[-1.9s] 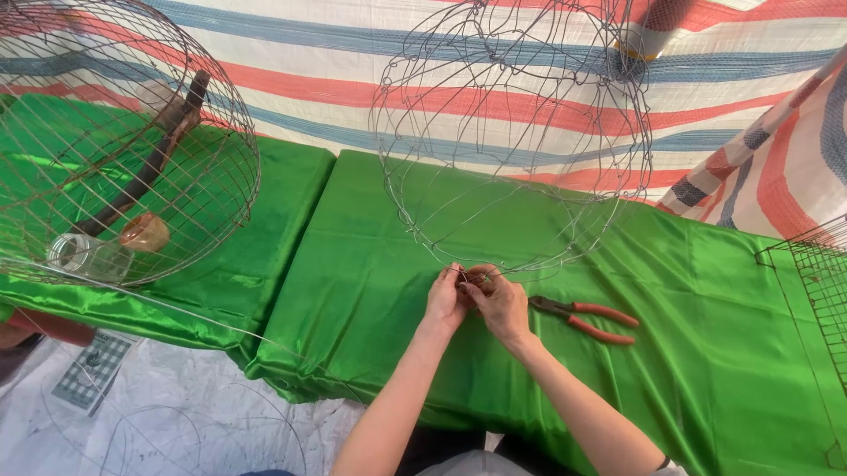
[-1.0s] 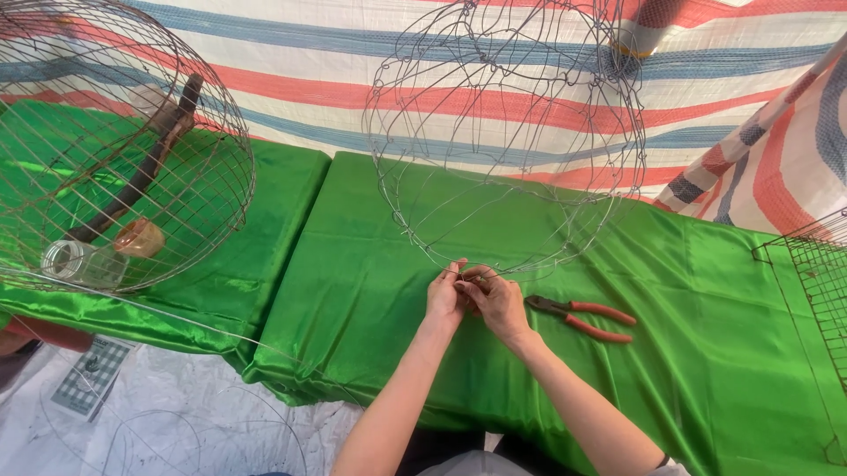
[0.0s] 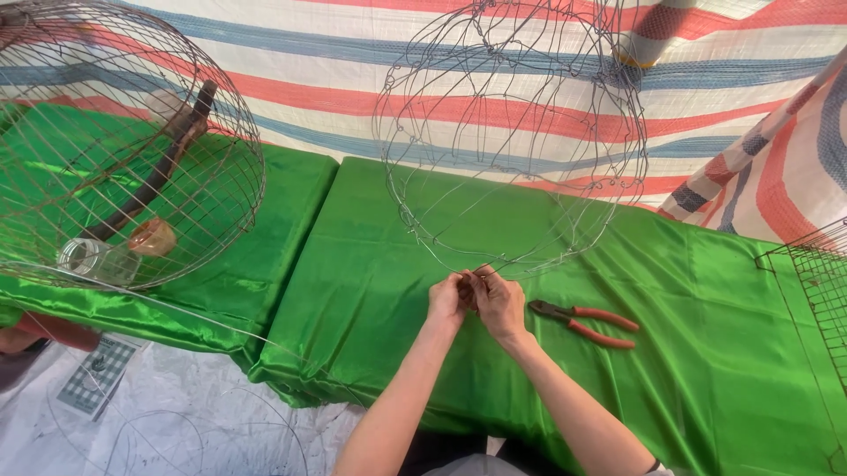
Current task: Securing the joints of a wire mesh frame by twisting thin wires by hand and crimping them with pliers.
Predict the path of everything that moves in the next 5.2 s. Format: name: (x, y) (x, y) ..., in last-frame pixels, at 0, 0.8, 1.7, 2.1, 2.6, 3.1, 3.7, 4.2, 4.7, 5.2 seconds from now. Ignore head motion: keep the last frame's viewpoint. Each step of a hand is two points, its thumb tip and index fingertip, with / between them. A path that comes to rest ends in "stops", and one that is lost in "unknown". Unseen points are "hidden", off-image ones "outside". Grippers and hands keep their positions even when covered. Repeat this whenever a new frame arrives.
left hand: (464, 276)/(468, 274) (461, 274)/(464, 270) (450, 269)/(456, 263) (450, 269)/(455, 266) (452, 269)/(457, 265) (447, 269)/(453, 265) (445, 267)/(451, 262) (444, 269)/(450, 262) (441, 269)/(445, 262) (431, 272)/(467, 263)
right hand: (469, 276)/(468, 283) (469, 285)/(475, 259) (498, 272)/(506, 250) (501, 272)/(497, 263) (501, 274)/(503, 257) (511, 276)/(503, 264) (496, 271)/(500, 254) (505, 275)/(504, 267) stops

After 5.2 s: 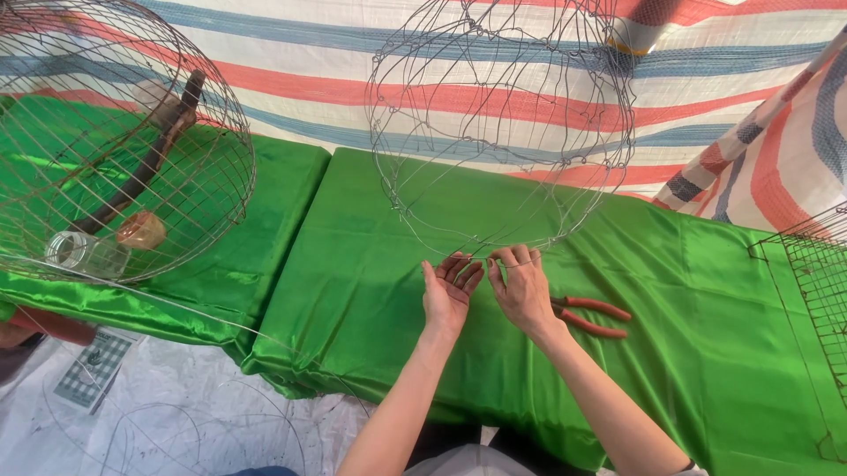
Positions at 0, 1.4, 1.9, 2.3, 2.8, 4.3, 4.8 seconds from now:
left hand: (421, 263)/(456, 254) (480, 270)/(479, 260) (482, 273)/(481, 263) (481, 274)/(481, 266) (477, 269)/(475, 258) (476, 275)/(471, 261) (472, 275)/(467, 258)
right hand: (491, 263)/(492, 259) (486, 283)/(499, 249) (490, 267)/(513, 223) (489, 258)/(496, 244) (483, 250)/(488, 252) (567, 179)/(544, 165) (588, 197)/(594, 183)

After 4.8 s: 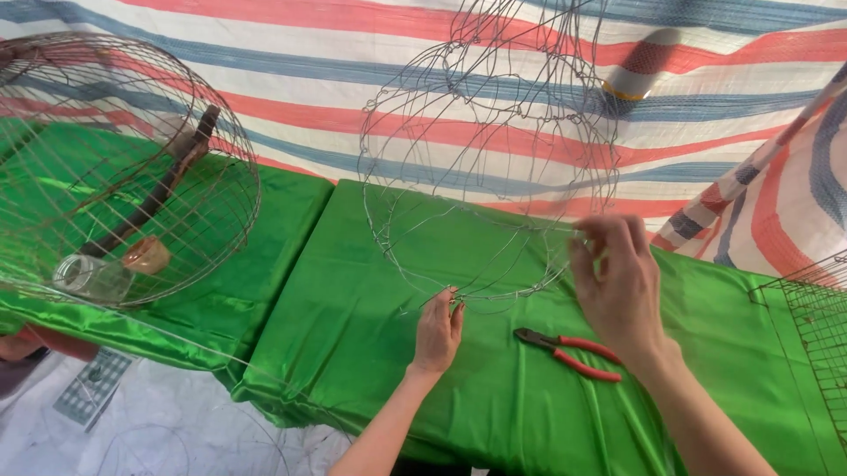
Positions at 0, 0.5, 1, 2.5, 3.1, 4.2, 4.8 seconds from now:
left hand: (463, 309)/(458, 292) (460, 308)/(459, 292) (466, 309)/(463, 289) (451, 308)/(455, 286) (455, 294)/(460, 284) (445, 284)/(458, 292) (439, 283)/(452, 289)
right hand: (570, 242)/(575, 228) (478, 298)/(490, 285) (460, 301)/(488, 304) (464, 297)/(493, 304) (463, 291)/(497, 295) (470, 287)/(492, 282) (492, 307)/(526, 281)

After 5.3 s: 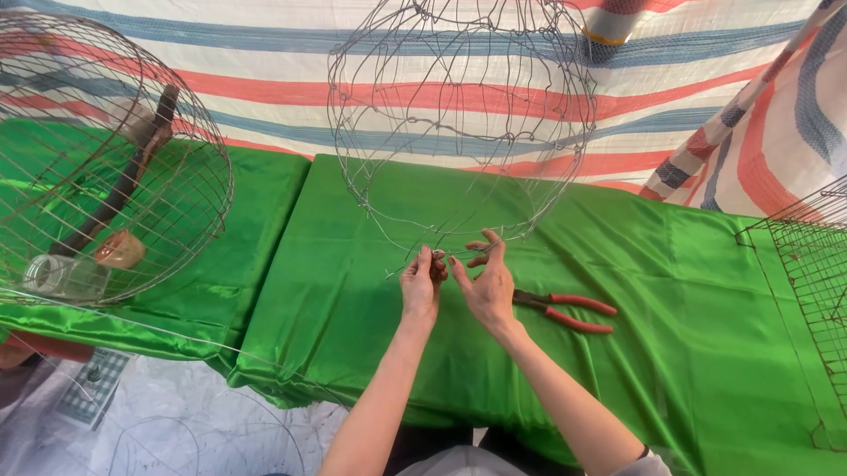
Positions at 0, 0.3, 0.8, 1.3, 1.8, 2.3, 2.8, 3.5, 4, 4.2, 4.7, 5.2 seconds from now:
left hand: (425, 248)/(441, 253) (426, 249)/(441, 254) (424, 251)/(439, 256) (421, 254)/(437, 259) (420, 255)/(435, 260) (421, 256)/(428, 260) (420, 268)/(432, 262) (442, 267)/(444, 256) (440, 267)/(456, 256) (444, 267)/(457, 255) (439, 269)/(456, 259) (419, 279)/(421, 261)
right hand: (451, 259)/(485, 229) (463, 260)/(484, 234) (489, 272)/(514, 258) (488, 256)/(499, 240) (481, 266)/(487, 250) (478, 268)/(488, 248) (482, 267)/(497, 251) (479, 270)/(493, 256) (478, 278)/(491, 260) (478, 276)/(489, 263) (476, 276)/(486, 263) (479, 266)/(495, 254)

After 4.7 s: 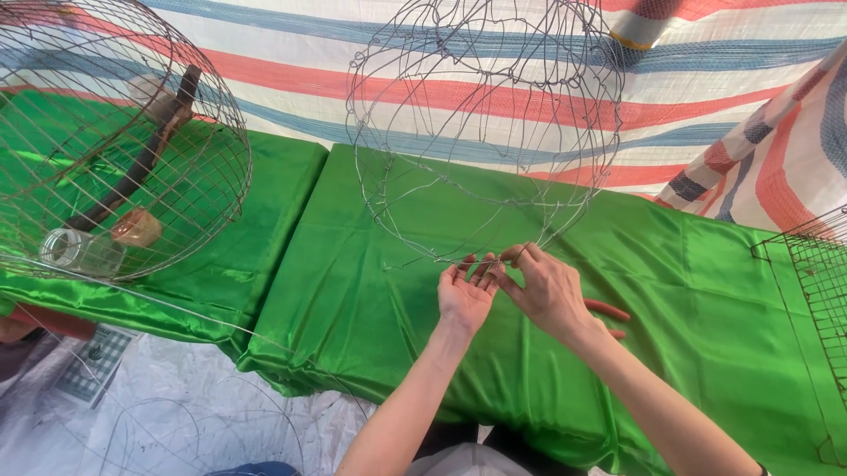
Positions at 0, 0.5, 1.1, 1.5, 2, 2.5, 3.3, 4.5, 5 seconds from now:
round silver wire mesh frame: (486, 124) (486, 122) (490, 120) (487, 121) (484, 118) (491, 128) (484, 146) stops
red-handled pliers: (605, 313) (605, 313) (605, 313) (605, 313) (605, 313) (559, 303) (459, 306) (473, 303) (471, 298)
left hand: (452, 266)/(470, 257) (434, 275)/(437, 257) (457, 254)/(464, 254) (456, 254)/(464, 254) (454, 254)/(462, 253) (462, 265)/(469, 263) (459, 275)/(467, 275) stops
right hand: (494, 274)/(504, 261) (498, 263)/(513, 253) (517, 250)/(533, 216) (581, 333)/(598, 326) (583, 341)/(605, 297) (576, 328)/(584, 311) (470, 339)/(470, 344) (480, 348)/(483, 355) (487, 339)/(489, 343)

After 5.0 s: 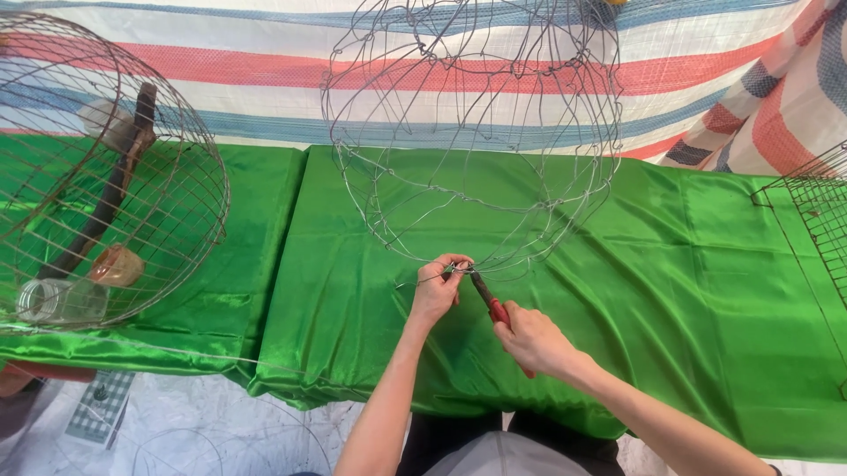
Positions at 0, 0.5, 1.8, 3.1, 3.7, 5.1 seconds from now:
round silver wire mesh frame: (472, 130) (473, 119) (474, 106) (474, 111) (475, 108) (470, 100)
red-handled pliers: (496, 309) (515, 316) (524, 294) (541, 277) (538, 277) (545, 276)
left hand: (464, 266)/(471, 265) (469, 260)/(472, 256) (468, 241)/(475, 240) (469, 244)/(476, 244) (471, 241)/(479, 243) (470, 236)/(477, 238)
right hand: (501, 327)/(504, 330) (506, 333)/(505, 339) (520, 307)/(513, 288) (518, 312)/(513, 299) (517, 308)/(511, 292) (507, 313)/(509, 283)

